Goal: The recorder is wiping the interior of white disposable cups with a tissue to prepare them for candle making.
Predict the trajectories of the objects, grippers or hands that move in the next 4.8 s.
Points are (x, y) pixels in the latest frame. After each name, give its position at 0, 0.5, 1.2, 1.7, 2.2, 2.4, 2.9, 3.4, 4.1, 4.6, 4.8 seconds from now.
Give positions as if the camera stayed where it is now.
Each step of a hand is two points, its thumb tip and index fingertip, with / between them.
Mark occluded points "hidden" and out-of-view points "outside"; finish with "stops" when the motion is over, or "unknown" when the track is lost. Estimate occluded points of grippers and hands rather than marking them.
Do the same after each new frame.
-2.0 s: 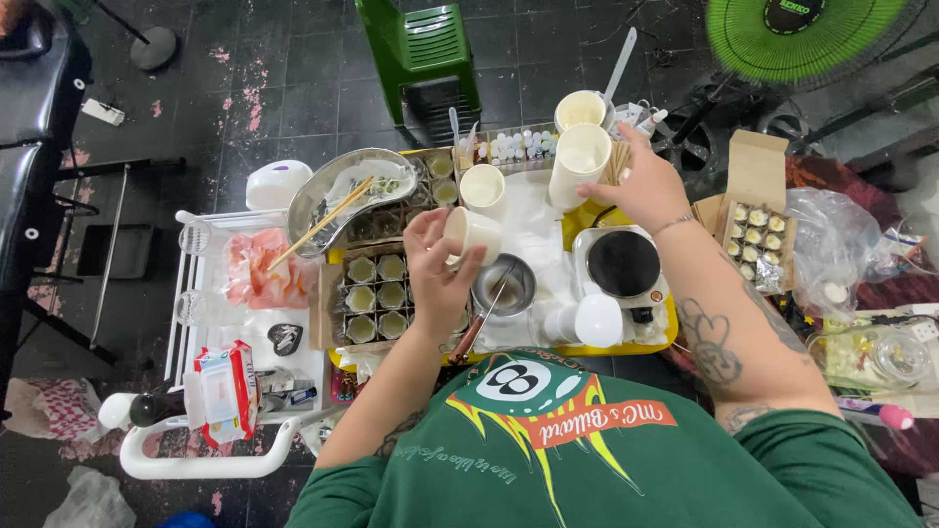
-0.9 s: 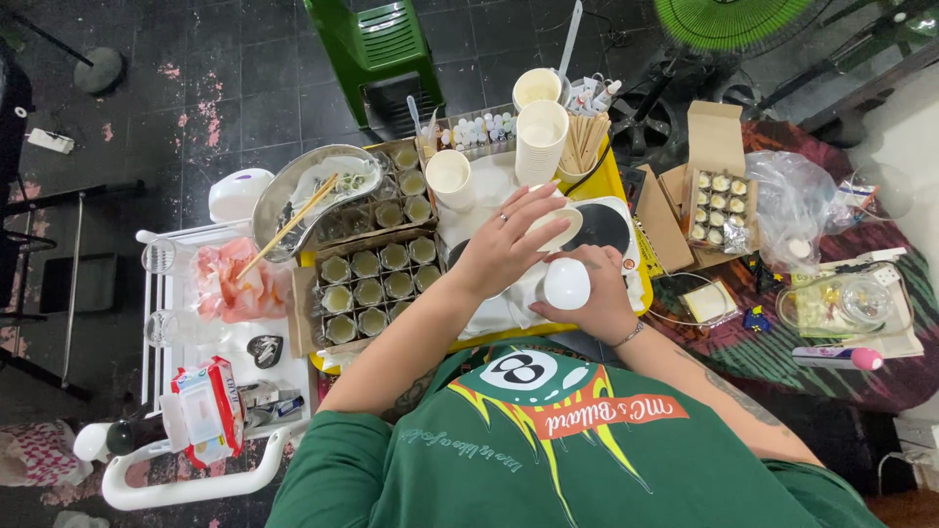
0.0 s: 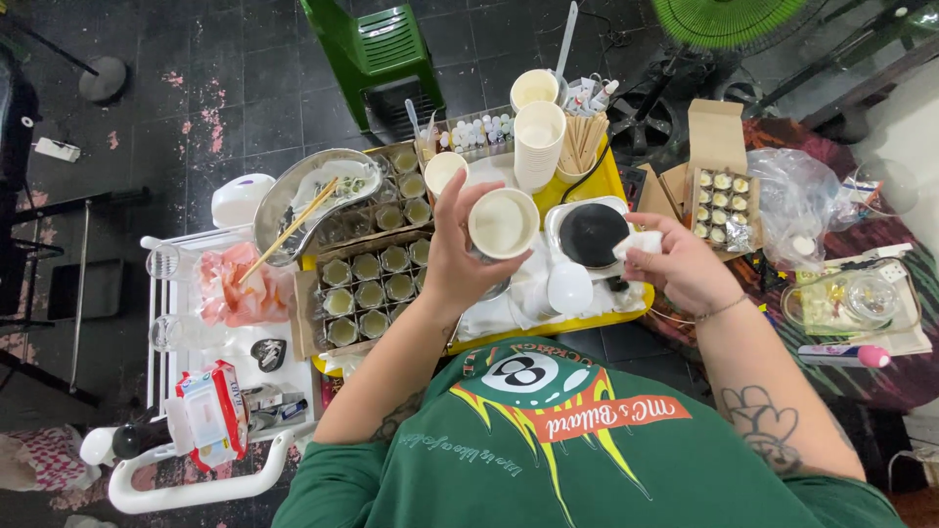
white paper cup: (502, 226) (529, 275) (492, 262) (495, 273) (474, 263) (478, 276) (485, 280) (482, 266) (499, 274) (518, 319) (538, 316)
white tissue: (638, 246) (585, 210) (530, 249) hidden hidden hidden hidden hidden hidden (524, 282) (557, 255)
left hand: (528, 256)/(462, 171) (550, 318)/(514, 240) (520, 303)/(483, 242) (457, 226)/(496, 241) (430, 262)/(456, 232) (415, 238)/(482, 240) (443, 247)/(489, 238) (501, 303)/(465, 236) (505, 290)/(498, 221) (501, 330)/(506, 290) (526, 337)/(522, 317)
right hand: (631, 253)/(623, 221) (583, 215)/(566, 191) (530, 304)/(501, 279) (529, 316)/(488, 303) (491, 340)/(480, 288) (503, 313)/(483, 304) (512, 313)/(488, 306) (517, 295)/(502, 267) (527, 313)/(513, 290) (552, 333)/(540, 318) (567, 273)/(552, 246)

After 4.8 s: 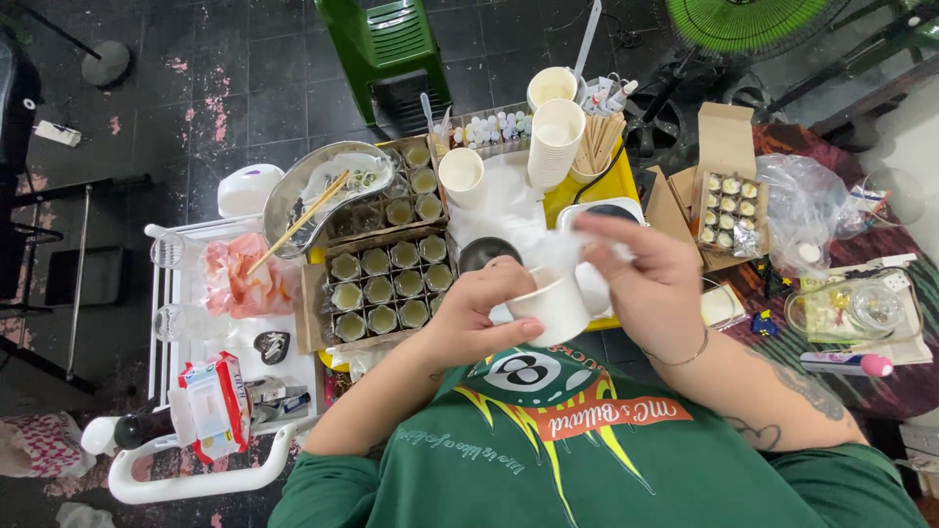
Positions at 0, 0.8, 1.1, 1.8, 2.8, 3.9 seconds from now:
white paper cup: (549, 309) (542, 311) (553, 313) (561, 324) (561, 268) (552, 263)
white tissue: (569, 249) (557, 273) (565, 263) (586, 240) (570, 224) (593, 232)
left hand: (537, 330)/(532, 310) (506, 330)/(525, 312) (533, 312)/(533, 299) (536, 340)/(534, 330) (531, 300)/(538, 296) (519, 282)/(533, 252)
right hand: (579, 267)/(565, 240) (597, 266)/(562, 258) (570, 289)/(542, 279) (600, 244)/(582, 233) (604, 235)/(571, 225) (632, 233)/(603, 203)

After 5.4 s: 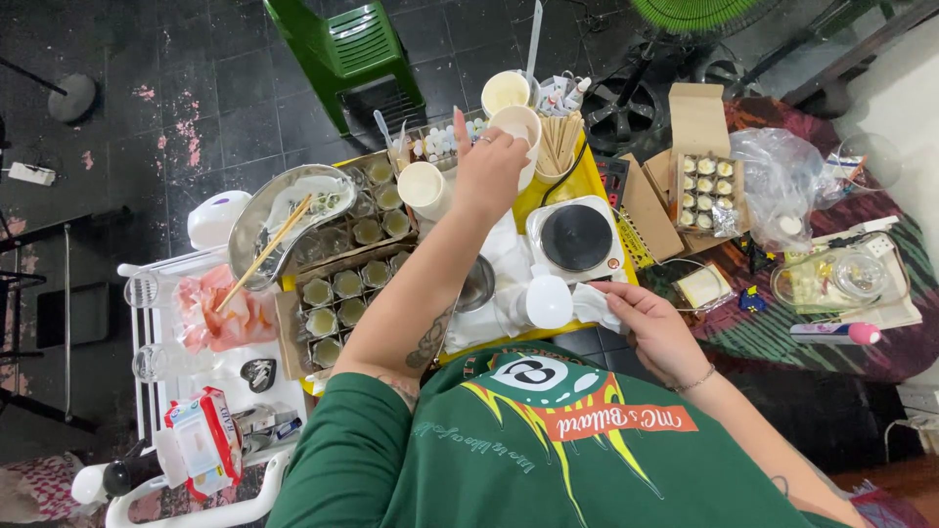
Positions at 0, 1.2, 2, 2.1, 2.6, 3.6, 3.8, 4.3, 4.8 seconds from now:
white paper cup: (515, 129) (520, 232) (504, 228) (502, 236) (489, 296) (461, 288) (439, 292) (458, 284) (470, 310)
white tissue: (594, 305) hidden (592, 281) (607, 274) hidden hidden hidden hidden hidden
left hand: (521, 160)/(518, 158) (516, 257)/(521, 227) (513, 252)/(479, 188) (513, 262)/(468, 195) (503, 327)/(503, 250) (449, 277)/(471, 249) (458, 323)/(427, 260) (464, 344)/(428, 228) (436, 273)/(488, 307)
right hand: (613, 299)/(592, 289) (510, 322)/(522, 271) (590, 303)/(588, 241) (611, 288)/(600, 235) (537, 306)/(507, 298) (515, 334)/(476, 332) (502, 320)/(481, 312) (500, 324)/(478, 322) (488, 342)/(471, 332)

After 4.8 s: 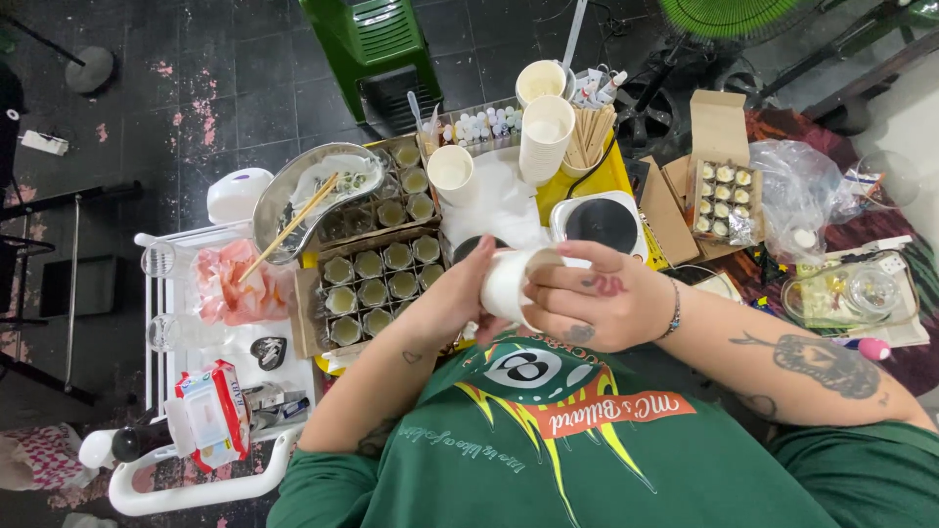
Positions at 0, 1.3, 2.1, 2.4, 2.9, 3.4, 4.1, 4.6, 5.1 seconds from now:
white paper cup: (514, 285) (503, 312) (497, 262) (510, 308) (530, 302) (551, 297) (499, 247) (453, 161) (465, 156)
white tissue: hidden hidden (563, 280) (576, 286) (535, 253) (544, 250) (578, 298) (657, 284) (646, 278)
left hand: (480, 247)/(526, 285) (490, 260)/(522, 276) (494, 294)/(464, 244) (489, 289)/(479, 230) (516, 303)/(525, 283) (525, 331)/(536, 335) (487, 267)/(499, 276) (450, 185)/(462, 177) (547, 167)/(557, 132)
right hand: (534, 315)/(520, 302) (547, 330)/(507, 334) (547, 305)/(526, 280) (554, 297)/(537, 275) (539, 302)/(522, 295) (571, 239)/(521, 244) (604, 267)/(562, 284) (703, 254)/(645, 256) (680, 256)/(632, 257)

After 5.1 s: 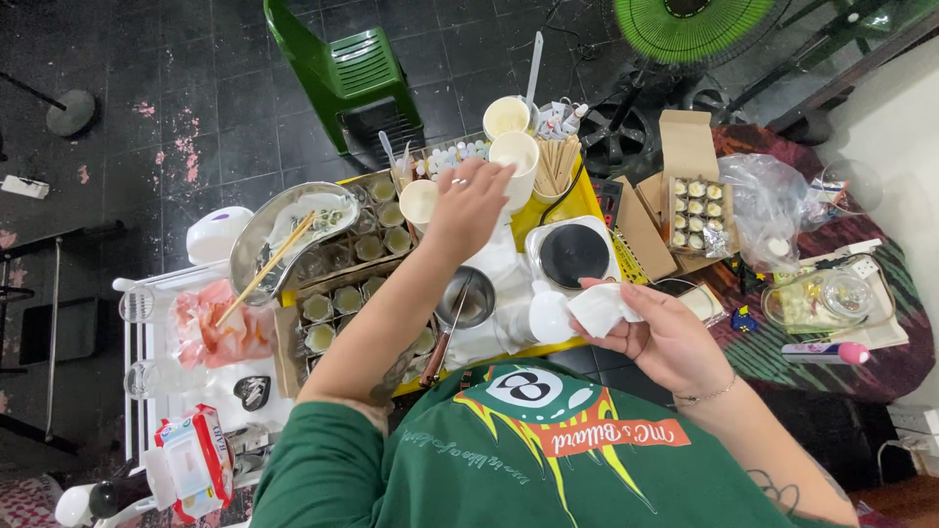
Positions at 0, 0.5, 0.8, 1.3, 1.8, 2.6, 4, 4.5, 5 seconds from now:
white paper cup: (515, 153) (498, 140) (488, 184) (518, 236) (530, 245) (497, 243) (467, 295) (478, 301) (466, 292)
white tissue: (602, 308) (616, 320) (636, 334) hidden hidden (583, 288) (500, 326) (503, 314) (507, 300)
white-topped spray bottle: (550, 315) (550, 315) (550, 315) (550, 315) (539, 308) (530, 321) stops
left hand: (503, 200)/(509, 168) (509, 179)/(503, 172) (500, 210)/(493, 208) (501, 252)/(525, 226) (510, 257)/(525, 236) (503, 268)/(481, 207) (457, 320)/(451, 274) (446, 264)/(483, 266) (432, 267)/(458, 250)
right hand: (631, 285)/(588, 287) (647, 297)/(614, 297) (613, 328)/(612, 334) (525, 355)/(532, 264) (510, 332)/(525, 278) (571, 319)/(563, 262) (506, 328)/(487, 316) (516, 337)/(481, 327) (524, 307)/(495, 305)

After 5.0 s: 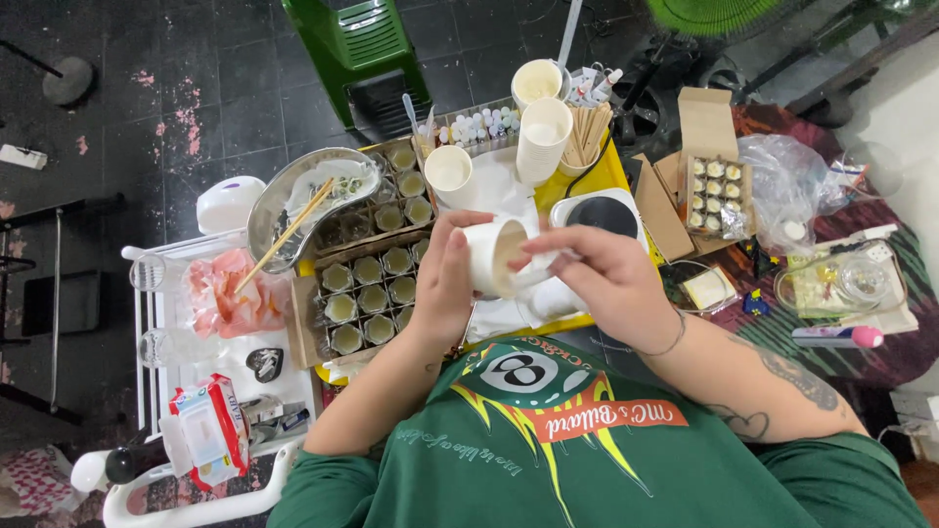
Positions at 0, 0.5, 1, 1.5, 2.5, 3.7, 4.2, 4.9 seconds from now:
white paper cup: (494, 257) (494, 274) (484, 270) (480, 257) (481, 256) (494, 271) (532, 307) (503, 249)
white tissue: (537, 265) (535, 261) (533, 256) hidden hidden hidden hidden (551, 248)
left hand: (461, 231)/(486, 216) (470, 238)/(501, 246) (449, 237)/(482, 242) (468, 253)/(474, 227) (495, 292)/(461, 209) (497, 304)/(499, 289) (520, 321)/(527, 350) (509, 291)/(500, 279)
right hand: (554, 273)/(525, 269) (533, 308)/(495, 301) (560, 233)/(542, 214) (512, 285)/(487, 263) (507, 296)/(493, 282) (525, 283)/(510, 262) (538, 256)/(493, 276) (560, 261)/(553, 212)

